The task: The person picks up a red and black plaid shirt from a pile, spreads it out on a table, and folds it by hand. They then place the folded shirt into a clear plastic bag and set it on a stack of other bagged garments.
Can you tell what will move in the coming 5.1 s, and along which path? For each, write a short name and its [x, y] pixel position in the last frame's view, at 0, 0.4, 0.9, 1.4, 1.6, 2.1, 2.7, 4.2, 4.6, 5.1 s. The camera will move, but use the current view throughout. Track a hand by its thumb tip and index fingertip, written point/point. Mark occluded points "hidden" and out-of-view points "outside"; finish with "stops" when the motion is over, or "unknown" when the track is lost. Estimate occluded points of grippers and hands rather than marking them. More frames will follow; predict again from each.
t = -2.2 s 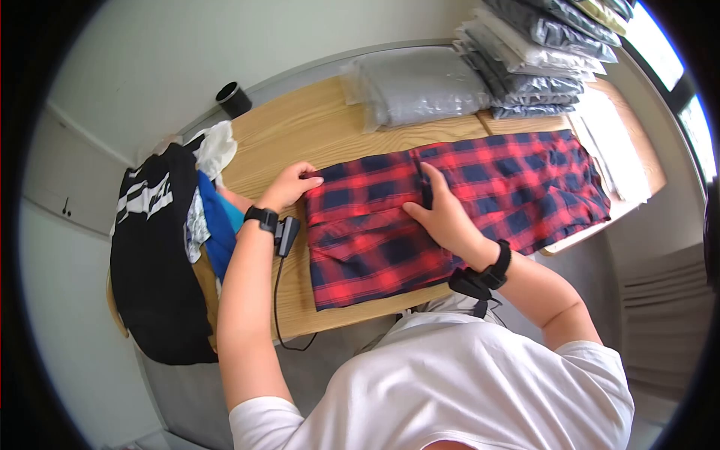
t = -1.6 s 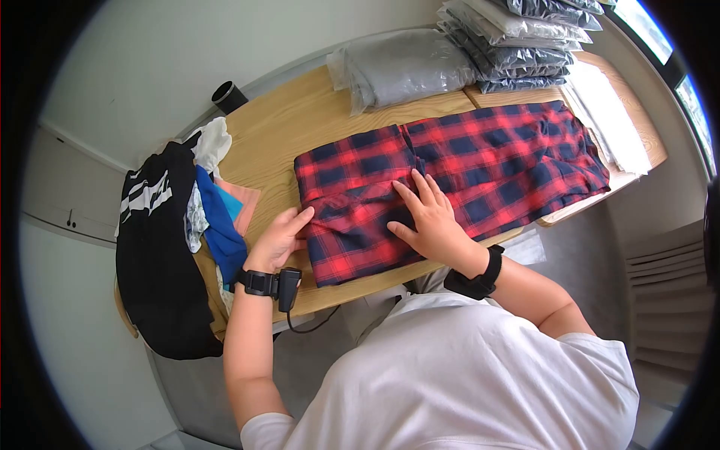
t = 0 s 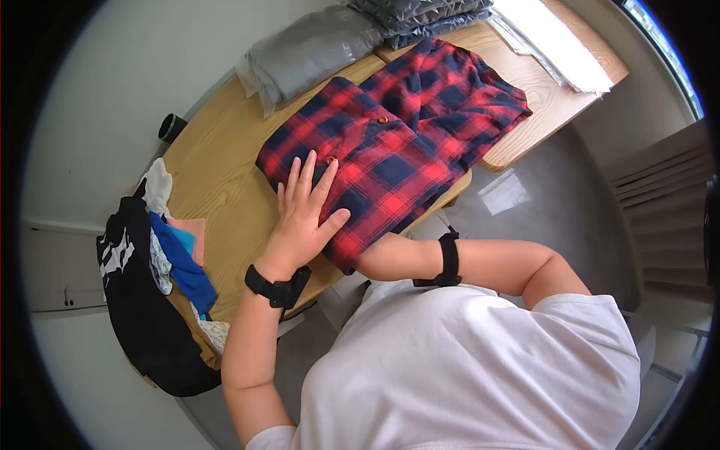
red and black plaid shirt: [388, 152] [386, 150] [385, 145] [387, 147] [385, 143] [338, 181] [391, 121] [380, 132] [392, 98] [339, 183]
left hand: [350, 217]/[332, 164] [355, 231]/[352, 176] [348, 223]/[340, 168] [338, 213]/[320, 159] [288, 218]/[289, 206] [246, 237]/[268, 206] [409, 166]/[396, 125] [312, 136]/[325, 138] [379, 145]/[369, 109] [321, 273]/[332, 235]
right hand: [350, 252]/[331, 238] [407, 139]/[411, 135] [408, 126]/[408, 93] [365, 146]/[352, 114] [396, 188]/[378, 148] [363, 224]/[344, 181] [408, 138]/[379, 144] [445, 149]/[429, 119] [439, 158]/[431, 111] [433, 100]/[417, 89]

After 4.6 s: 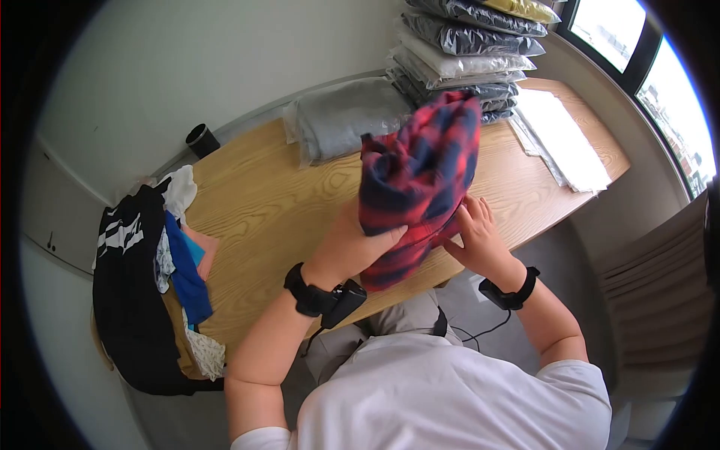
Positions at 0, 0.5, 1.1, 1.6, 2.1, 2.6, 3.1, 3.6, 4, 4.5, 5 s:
red and black plaid shirt: [416, 186] [354, 246] [350, 242] [355, 236] [355, 236] [355, 236] [355, 236] [355, 236] [355, 236] [355, 236] [356, 246]
clear plastic bag: hidden hidden hidden hidden hidden [565, 140] [571, 156] [373, 242] [338, 259] [269, 267] [250, 262]
left hand: [405, 227]/[403, 197] [324, 319]/[342, 289] [360, 328]/[375, 292] [358, 326]/[371, 294] unknown
right hand: [443, 243]/[445, 203] [448, 193]/[438, 182] [408, 263]/[400, 250] [553, 162]/[557, 154] [567, 160]/[568, 164] [570, 158]/[570, 162] [573, 172]/[571, 175] [328, 348]/[338, 339] [296, 352]/[303, 349] [391, 206]/[394, 196] [411, 222]/[414, 205]

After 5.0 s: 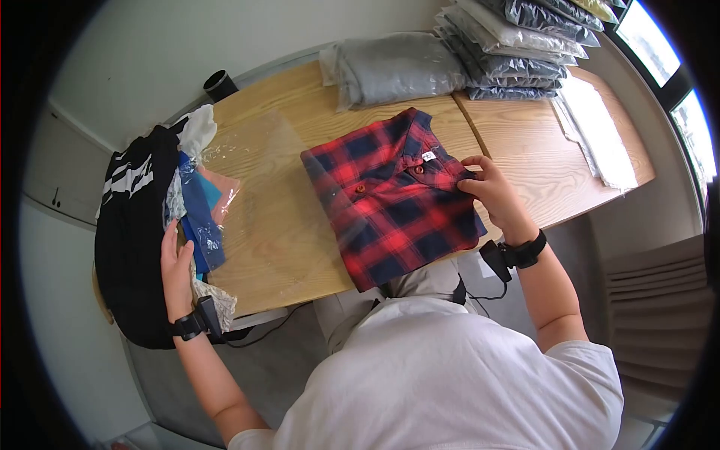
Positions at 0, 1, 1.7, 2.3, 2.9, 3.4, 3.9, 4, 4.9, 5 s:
red and black plaid shirt: [391, 199] [390, 197] [396, 195] [422, 198] [480, 177] [464, 190] [408, 244] [400, 254] [382, 250] [369, 222]
clear plastic bag: [270, 208] [274, 211] [274, 211] [274, 211] [288, 197] [288, 193] [277, 191] [279, 191] [272, 191] [269, 193]
left hand: [188, 244]/[176, 220] [431, 261]/[448, 243] [428, 264]/[445, 254] [393, 279]/[402, 263] [334, 266]/[312, 239] [332, 282]/[316, 254] [296, 258]/[293, 217] [299, 257]/[302, 217] [278, 258]/[276, 215] [281, 263]/[281, 219]
right hand: [458, 181]/[461, 164] [465, 185]/[472, 180] [427, 117]/[441, 124] [475, 195]/[463, 191] [542, 209]/[524, 195] [535, 222]/[519, 202] [473, 234]/[458, 230] [466, 234]/[450, 230] [435, 217]/[419, 218] [427, 192]/[411, 196]

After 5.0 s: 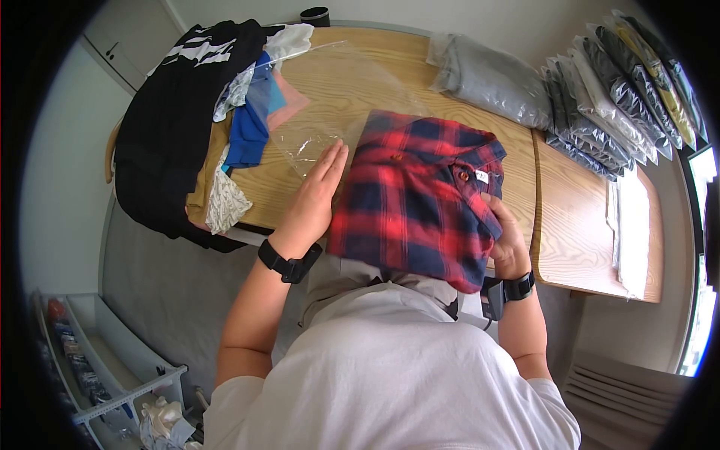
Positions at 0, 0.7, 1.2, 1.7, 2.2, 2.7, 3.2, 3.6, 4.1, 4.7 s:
red and black plaid shirt: [416, 197] [406, 176] [393, 173] [370, 176] [359, 169] [335, 147] [360, 170] [343, 163] [331, 158] [335, 161]
clear plastic bag: [343, 121] [315, 116] [313, 121] [305, 125] [306, 118] [282, 104] [305, 117] [291, 125] [290, 128] [299, 130]
left hand: [321, 190]/[346, 148] [309, 186]/[307, 147] [317, 198]/[308, 208] [304, 216]/[297, 229] [379, 210]/[365, 177] [373, 213]/[361, 186] [383, 256]/[375, 219] [382, 256]/[372, 223] [379, 249]/[370, 220] [370, 255]/[363, 223]
right hand: [485, 196]/[469, 192] [456, 186]/[447, 178] [446, 181]/[427, 176] [415, 198]/[399, 194] [404, 186]/[385, 182] [366, 170]/[354, 166] [395, 206]/[390, 211] [387, 212]/[397, 221] [338, 252]/[311, 207] [401, 142]/[401, 130]

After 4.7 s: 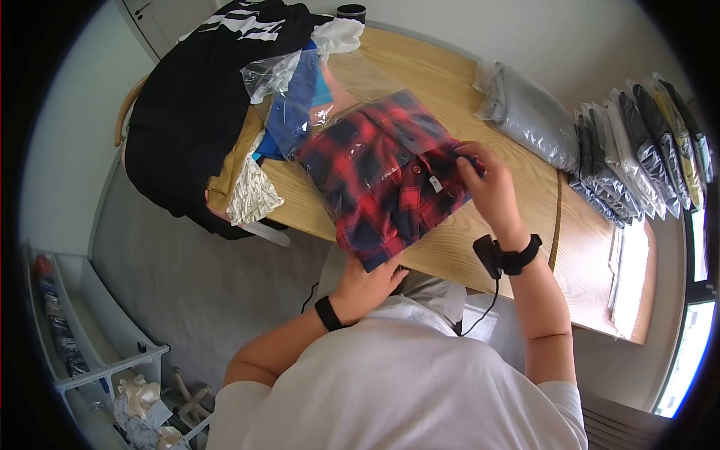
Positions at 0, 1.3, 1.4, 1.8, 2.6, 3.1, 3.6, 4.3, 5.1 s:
red and black plaid shirt: [385, 174] [386, 190] [384, 190] [370, 164] [368, 105] [385, 130] [376, 125] [376, 133] [452, 175]
clear plastic bag: [349, 133] [373, 147] [370, 146] [364, 140] [365, 131] [384, 150] [372, 152] [373, 167] [432, 200]
left hand: [400, 272]/[400, 240] [370, 269]/[367, 241] [380, 263]/[370, 231] [389, 265]/[367, 231] [389, 267]/[375, 224] [317, 244]/[303, 238] [322, 261]/[312, 268] [291, 188]/[296, 208] [333, 228]/[354, 205]
right hand: [455, 169]/[456, 156] [387, 250]/[377, 205] [387, 250]/[379, 200] [384, 228]/[361, 181] [381, 138]/[363, 105] [370, 198]/[348, 148] [350, 177]/[340, 138] [447, 187]/[446, 199] [510, 260]/[510, 234]

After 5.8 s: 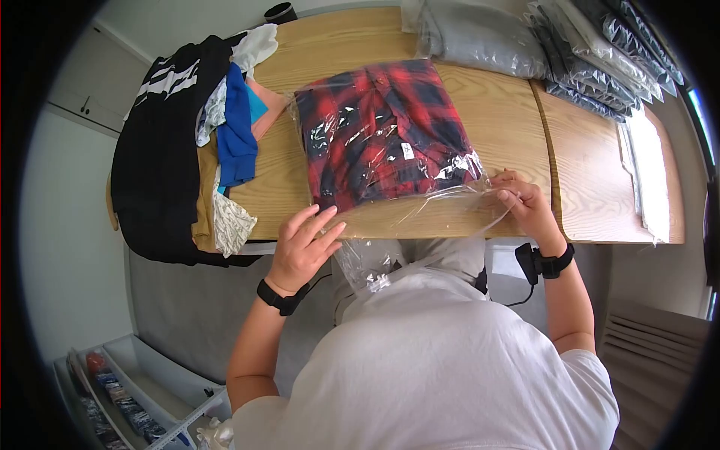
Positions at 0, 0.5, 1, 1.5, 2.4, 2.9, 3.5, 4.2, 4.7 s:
red and black plaid shirt: [382, 133] [382, 133] [388, 156] [388, 164] [381, 161] [373, 161] stops
left hand: [331, 244]/[340, 222] [332, 243]/[338, 235] [310, 234]/[317, 238] [305, 220]/[319, 236] [301, 220]/[315, 242] [303, 242]/[295, 221] [382, 209]/[362, 158] [375, 201]/[355, 147] [363, 206]/[346, 154]
right hand: [497, 194]/[488, 191] [496, 204]/[496, 173] [492, 196]/[488, 200] [496, 171]/[490, 201] [507, 153]/[502, 160] [387, 191]/[380, 160] [394, 194]/[377, 159] [402, 188]/[387, 150] [405, 188]/[390, 152]

